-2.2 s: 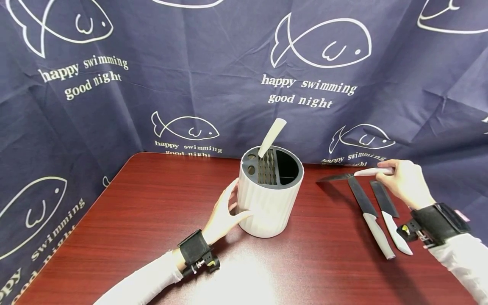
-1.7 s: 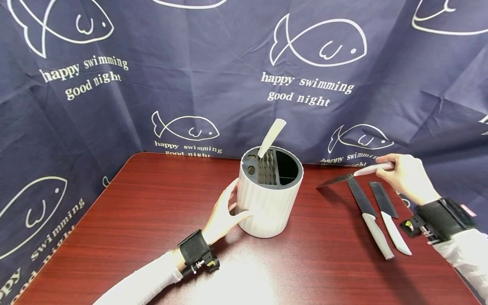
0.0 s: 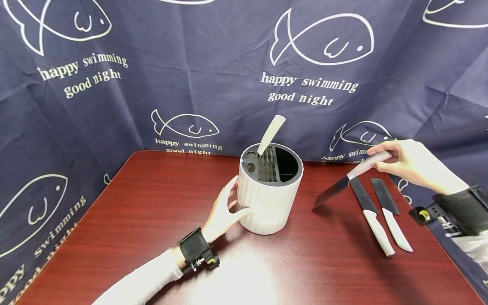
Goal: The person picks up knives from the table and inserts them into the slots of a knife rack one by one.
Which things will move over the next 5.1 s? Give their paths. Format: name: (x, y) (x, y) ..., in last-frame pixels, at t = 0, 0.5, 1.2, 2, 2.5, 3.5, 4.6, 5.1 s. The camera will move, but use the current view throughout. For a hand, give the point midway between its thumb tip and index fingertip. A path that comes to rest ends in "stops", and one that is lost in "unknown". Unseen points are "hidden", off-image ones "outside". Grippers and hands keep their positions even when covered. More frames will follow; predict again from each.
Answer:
white-handled cleaver: (348, 178) (344, 181) (342, 187) (336, 193) (329, 201) (318, 208) stops
left hand: (242, 195) (239, 199) (248, 213) (285, 216) (303, 214) (323, 208) (326, 215) (324, 213)
right hand: (373, 160) (372, 162) (367, 167) (361, 171) (353, 180) (341, 190) (343, 196) (340, 191)

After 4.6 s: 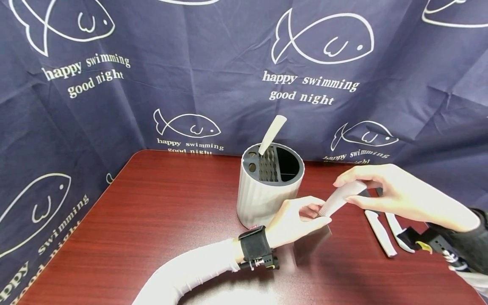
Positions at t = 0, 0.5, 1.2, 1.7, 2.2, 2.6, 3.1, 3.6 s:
white-handled cleaver: (322, 214) (320, 213) (319, 212) (319, 213) (320, 214) (326, 210) (334, 200) (348, 189)
left hand: (327, 216) (325, 214) (324, 215) (325, 215) (323, 216) (310, 223) (290, 227) (274, 219)
right hand: (344, 198) (341, 192) (329, 210) (329, 208) (331, 209) (340, 199) (352, 189) (370, 177)

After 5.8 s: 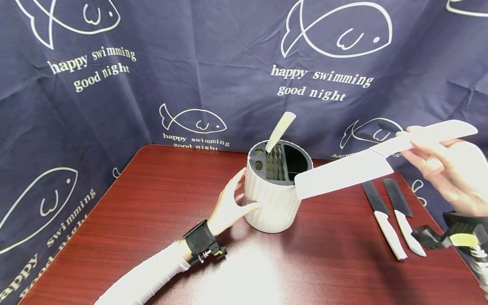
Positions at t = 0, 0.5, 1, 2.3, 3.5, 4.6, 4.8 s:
white-handled cleaver: hidden (358, 144) (344, 136) (329, 121) (299, 138) (275, 159) (275, 161)

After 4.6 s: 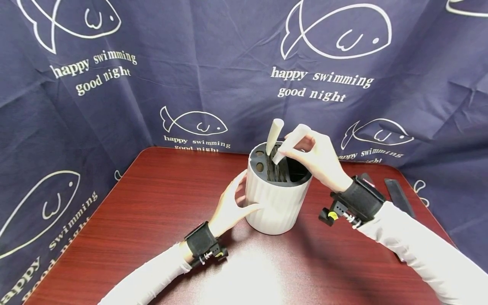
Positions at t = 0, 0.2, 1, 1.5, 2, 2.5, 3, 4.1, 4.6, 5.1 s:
long narrow white-handled knife: (366, 178) (366, 178) (366, 178) (366, 178) (366, 178) (366, 178) (366, 178) (380, 212) stops
right hand: (282, 148) (281, 151) (276, 164) (288, 169) (332, 176) (362, 186) (380, 197) (385, 221) (385, 226) (388, 228)

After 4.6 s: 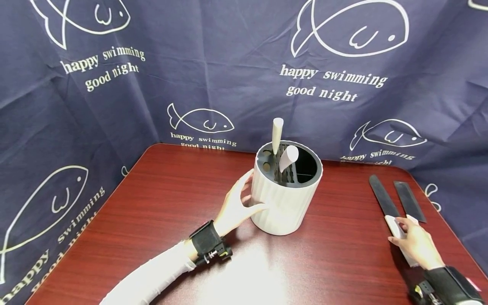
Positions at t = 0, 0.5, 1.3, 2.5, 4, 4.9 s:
long narrow white-handled knife: (391, 216) (391, 217) (392, 214) (397, 202) (395, 189) (395, 186)
right hand: (395, 230) (398, 231) (402, 229) (412, 217) (417, 196) (421, 188)

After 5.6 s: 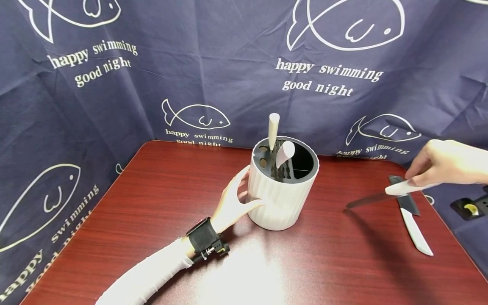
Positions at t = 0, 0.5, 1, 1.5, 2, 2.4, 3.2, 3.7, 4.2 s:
long narrow white-handled knife: (387, 191) (377, 195) (362, 199) (348, 201) (341, 207) (335, 210) (318, 218) stops
left hand: (255, 185) (255, 186) (251, 187) (256, 194) (278, 204) (300, 207) (322, 220) stops
right hand: (408, 186) (398, 188) (384, 190) (372, 192) (361, 196) (355, 198) (337, 205) (336, 208) (337, 202)

